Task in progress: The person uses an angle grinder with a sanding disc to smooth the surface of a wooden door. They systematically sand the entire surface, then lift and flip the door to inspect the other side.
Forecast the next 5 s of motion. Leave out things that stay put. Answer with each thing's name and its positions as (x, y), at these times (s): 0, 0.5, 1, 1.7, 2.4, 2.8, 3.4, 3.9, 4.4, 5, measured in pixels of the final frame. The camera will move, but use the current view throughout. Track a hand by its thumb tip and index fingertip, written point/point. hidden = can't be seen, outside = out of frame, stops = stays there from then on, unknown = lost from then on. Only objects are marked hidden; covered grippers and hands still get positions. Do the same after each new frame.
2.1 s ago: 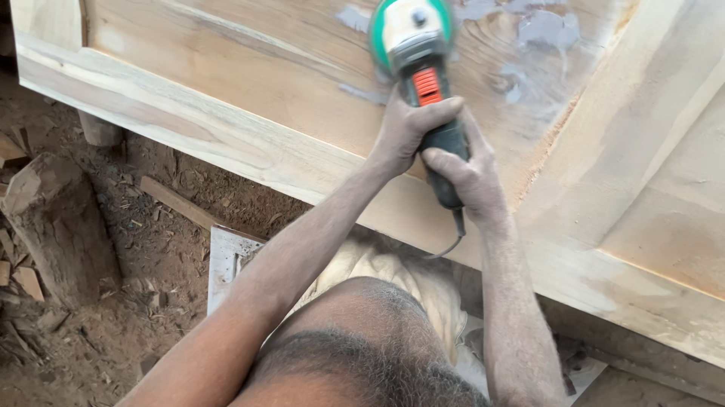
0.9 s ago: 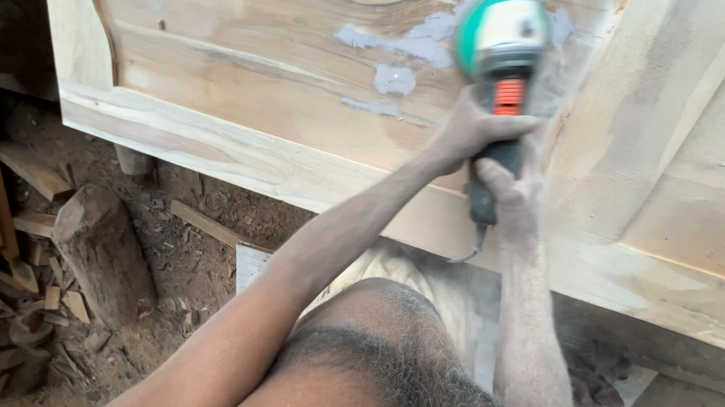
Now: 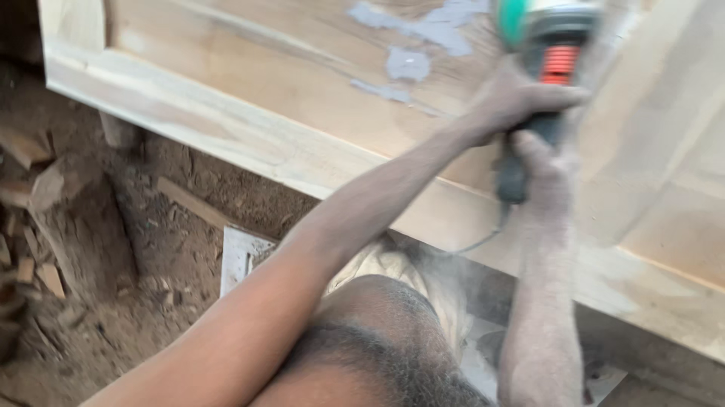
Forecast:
angle grinder with green sanding disc: (556, 68) (385, 93) (484, 87) (508, 148) (690, 155) (600, 238) (529, 300) (676, 135) outside (615, 329)
left hand: (577, 97)/(560, 82) (411, 111)/(402, 86) (512, 112)/(502, 94) (530, 177)/(515, 135) (700, 187)/(679, 158) (613, 269)/(598, 236) (548, 336)/(534, 296) (689, 158)/(669, 148) unknown
right hand: (517, 137)/(544, 98) (389, 160)/(402, 116) (468, 159)/(481, 131) (490, 221)/(510, 172) (641, 212)/(651, 176) (559, 297)/(569, 261) (502, 352)/(519, 314) (654, 216)/(659, 177) outside (589, 388)/(598, 342)

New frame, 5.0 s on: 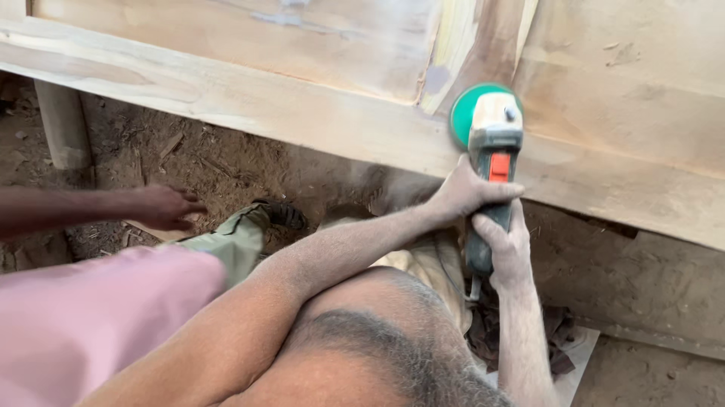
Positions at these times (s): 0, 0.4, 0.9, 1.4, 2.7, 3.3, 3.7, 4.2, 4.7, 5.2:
angle grinder with green sanding disc: (496, 167) (500, 184) (560, 22) (566, 2) (509, 22) (501, 48) (449, 172) (502, 216) (561, 120) (621, 89)
left hand: (517, 188)/(500, 169) (520, 206)/(503, 180) (583, 46)/(562, 38) outside (528, 35)/(515, 26) (516, 56)/(508, 52) (467, 196)/(460, 180) (513, 247)/(507, 234) (572, 149)/(556, 143) (636, 122)/(611, 109)
right hand: (478, 217)/(489, 189) (481, 232)/(494, 199) (552, 80)/(557, 46) outside (499, 53)/(507, 29) (492, 81)/(503, 54) (440, 223)/(463, 182) (465, 258)/(492, 234) (527, 167)/(544, 149) (598, 138)/(611, 115)

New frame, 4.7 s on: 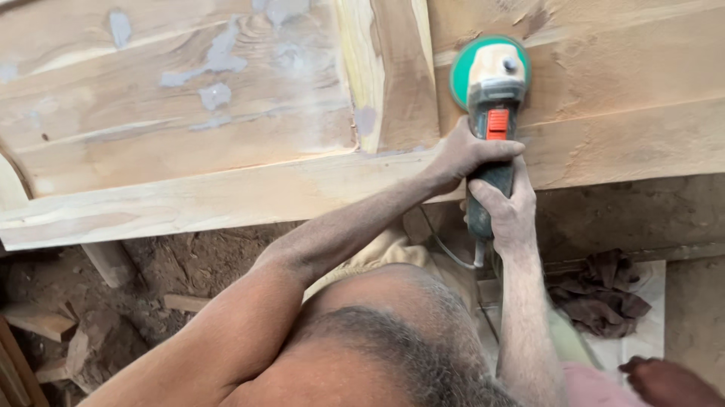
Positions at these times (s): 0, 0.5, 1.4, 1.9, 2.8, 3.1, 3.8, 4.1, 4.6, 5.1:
angle grinder with green sanding disc: (495, 124) (545, 70) (599, 84) (622, 106) (588, 97) (578, 74) (629, 103) (583, 111) (640, 108) (661, 104)
left hand: (517, 149)/(503, 143) (573, 97)/(549, 86) (633, 109)/(599, 95) (662, 126)/(624, 106) (629, 113)/(597, 94) (623, 80)/(587, 74) (679, 105)/(615, 99) (635, 106)/(597, 101) (693, 113)/(608, 105) (710, 110)/(619, 102)
right hand: (476, 186)/(491, 155) (535, 133)/(546, 98) (598, 146)/(602, 106) (629, 165)/(628, 128) (606, 161)/(598, 119) (620, 133)/(595, 84) (681, 158)/(646, 107) (643, 158)/(605, 109) (677, 167)/(648, 117) (689, 165)/(663, 118)

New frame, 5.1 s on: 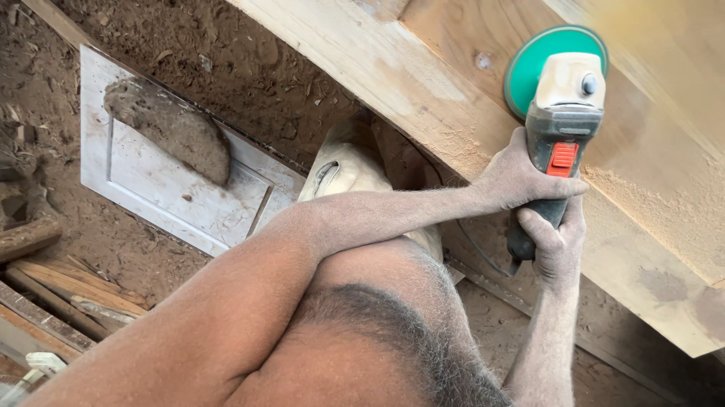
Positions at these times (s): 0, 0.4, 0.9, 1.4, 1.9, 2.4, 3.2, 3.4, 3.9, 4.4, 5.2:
angle grinder with green sanding disc: (560, 154) (509, 60) (537, 55) outside outside outside outside (632, 4) outside outside outside
left hand: (577, 186)/(542, 130) (541, 92)/(523, 70) (566, 84)/(543, 59) outside outside/(702, 94) (644, 16)/(622, 3) (642, 33)/(622, 12) (644, 51)/(624, 32) outside outside outside
right hand: (523, 211)/(549, 167) (493, 136)/(514, 83) (504, 122)/(529, 73) (570, 42)/outside (653, 123)/(691, 90) (576, 67)/(612, 16) (568, 66)/(605, 34) (571, 67)/(604, 36) outside outside outside

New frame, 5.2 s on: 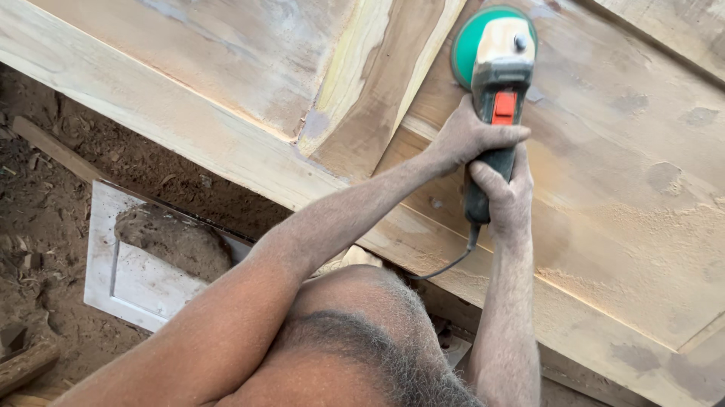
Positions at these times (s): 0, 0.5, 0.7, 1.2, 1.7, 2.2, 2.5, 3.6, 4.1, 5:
angle grinder with green sanding disc: (501, 107) (530, 79) (570, 106) (624, 153) (507, 128) (510, 168) (608, 162) (678, 184) (710, 260) (640, 254)
left hand: (522, 135)/(506, 121) (552, 108)/(538, 98) (586, 136)/(567, 126) (626, 187)/(600, 171) (529, 156)/(513, 139) (534, 195)/(520, 177) (623, 193)/(604, 173) (694, 208)/(671, 189) (704, 287)/(676, 262) (627, 277)/(612, 247)
right hand: (475, 166)/(492, 135) (499, 139)/(516, 111) (533, 161)/(553, 132) (573, 198)/(596, 171) (489, 190)/(509, 149) (496, 225)/(516, 188) (578, 224)/(597, 181) (652, 240)/(669, 197) (670, 298)/(680, 266) (599, 291)/(618, 265)

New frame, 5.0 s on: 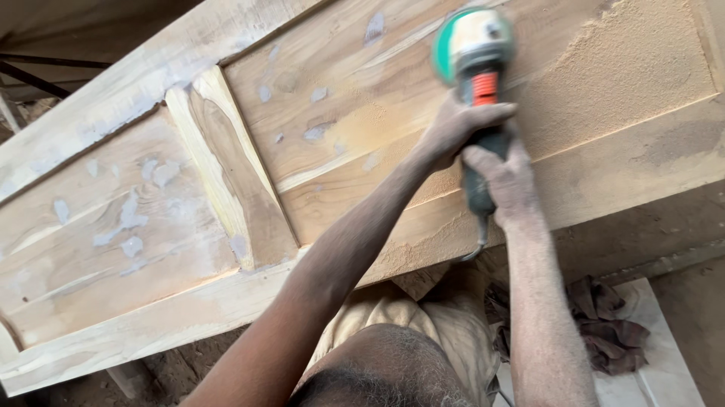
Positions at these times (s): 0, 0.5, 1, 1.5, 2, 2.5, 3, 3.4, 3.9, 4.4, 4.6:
angle grinder with green sanding disc: (483, 89) (474, 73) (422, 139) (364, 246) (356, 239) (470, 186) (446, 114) (300, 33) (276, 20) outside outside
left hand: (506, 111)/(488, 102) (498, 86)/(482, 82) (450, 139)/(437, 135) (391, 256)/(383, 236) (385, 245)/(375, 225) (509, 181)/(479, 171) (479, 121)/(460, 114) (326, 31)/(324, 30) (299, 12)/(306, 21) outside outside
right hand: (464, 152)/(484, 113) (481, 140)/(491, 85) (440, 195)/(434, 154) (389, 320)/(385, 248) (398, 318)/(385, 229) (550, 252)/(485, 174) (466, 188)/(460, 133) (325, 93)/(321, 62) (307, 61)/(300, 27) outside outside

